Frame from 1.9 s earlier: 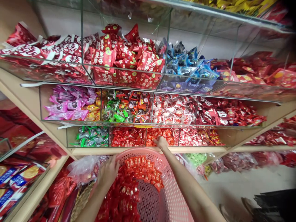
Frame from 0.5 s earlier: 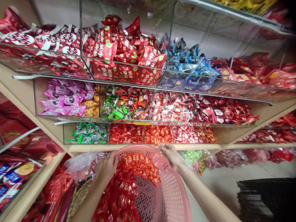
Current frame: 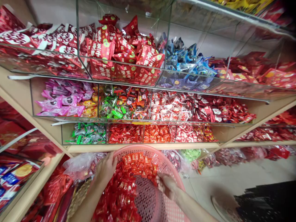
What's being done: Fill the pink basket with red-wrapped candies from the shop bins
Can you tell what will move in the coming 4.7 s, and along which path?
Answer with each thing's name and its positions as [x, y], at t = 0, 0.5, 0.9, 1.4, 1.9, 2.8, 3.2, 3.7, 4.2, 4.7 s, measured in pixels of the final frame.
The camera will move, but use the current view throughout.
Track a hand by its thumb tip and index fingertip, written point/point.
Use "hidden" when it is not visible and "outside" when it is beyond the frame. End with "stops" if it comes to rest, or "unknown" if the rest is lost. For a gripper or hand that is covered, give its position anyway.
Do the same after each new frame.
small orange-red candy: hidden hidden hidden hidden [152, 134] [151, 142] [148, 155] [141, 168] [136, 179] [139, 182]
right hand: [157, 172]/[158, 176] [156, 171]/[156, 173] [155, 169]/[155, 172] [153, 165]/[155, 173] [150, 138]/[150, 131] [154, 140]/[154, 139] [150, 151]/[148, 153] [141, 163]/[142, 167] [132, 178]/[138, 183] [139, 180]/[142, 178]

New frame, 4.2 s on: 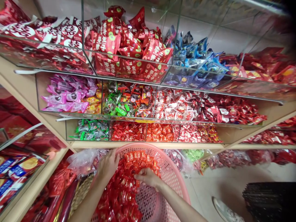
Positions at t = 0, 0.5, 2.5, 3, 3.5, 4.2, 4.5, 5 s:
small orange-red candy: hidden hidden hidden hidden [149, 134] [152, 134] [154, 145] [141, 176]
left hand: [117, 155]/[117, 149] [118, 155]/[117, 148] [118, 155]/[117, 149] [118, 155]/[118, 149] [117, 154]/[117, 149] [117, 155]/[118, 148] [118, 154]/[118, 147] [139, 170]/[140, 170]
right hand: [134, 175]/[140, 180] [140, 178]/[143, 176] unknown

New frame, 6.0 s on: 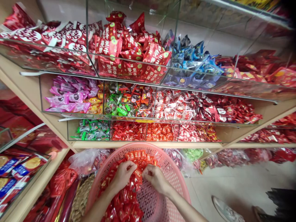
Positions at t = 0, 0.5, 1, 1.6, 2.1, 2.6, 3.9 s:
small orange-red candy: [141, 175] [143, 179] [145, 182] [144, 179] stops
left hand: [137, 164]/[135, 171] [137, 167]/[138, 169] [129, 160]/[130, 156] [129, 159]/[129, 156] [117, 149]/[117, 146] [118, 154]/[118, 148] [117, 154]/[118, 149]
right hand: [143, 173]/[143, 177] [144, 181]/[145, 184] [150, 187]/[148, 187] [149, 182]/[148, 183] [143, 179]/[146, 183] [153, 161]/[155, 168] unknown

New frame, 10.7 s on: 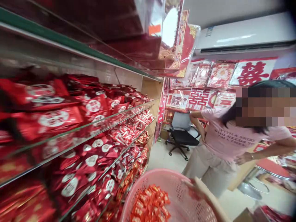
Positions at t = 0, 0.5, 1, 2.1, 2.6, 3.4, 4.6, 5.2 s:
pink plastic basket: [166, 208] [173, 160] [173, 147] [164, 149] [166, 147] [169, 151] [166, 148] [166, 147]
red and white candy packet: hidden hidden hidden hidden [164, 107] [167, 132] [166, 144] [169, 138]
right hand: [182, 181]/[192, 188] [175, 142]/[180, 144] [161, 133]/[163, 134] [152, 135]/[151, 137] [158, 112]/[154, 111] [163, 133]/[164, 135] [164, 143]/[164, 145] [157, 116]/[156, 117]

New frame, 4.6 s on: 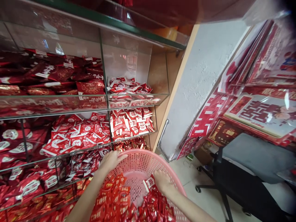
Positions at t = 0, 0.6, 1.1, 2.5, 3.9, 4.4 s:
red and white candy packet: hidden [150, 126] [151, 127] [146, 174] [143, 175] [143, 175]
red and white candy packet: hidden hidden hidden hidden [148, 125] [144, 129]
right hand: [156, 177]/[152, 179] [151, 129]/[151, 129] [154, 126]/[151, 128] [154, 171]/[152, 173] [147, 129]/[149, 129] [144, 128]/[145, 133]

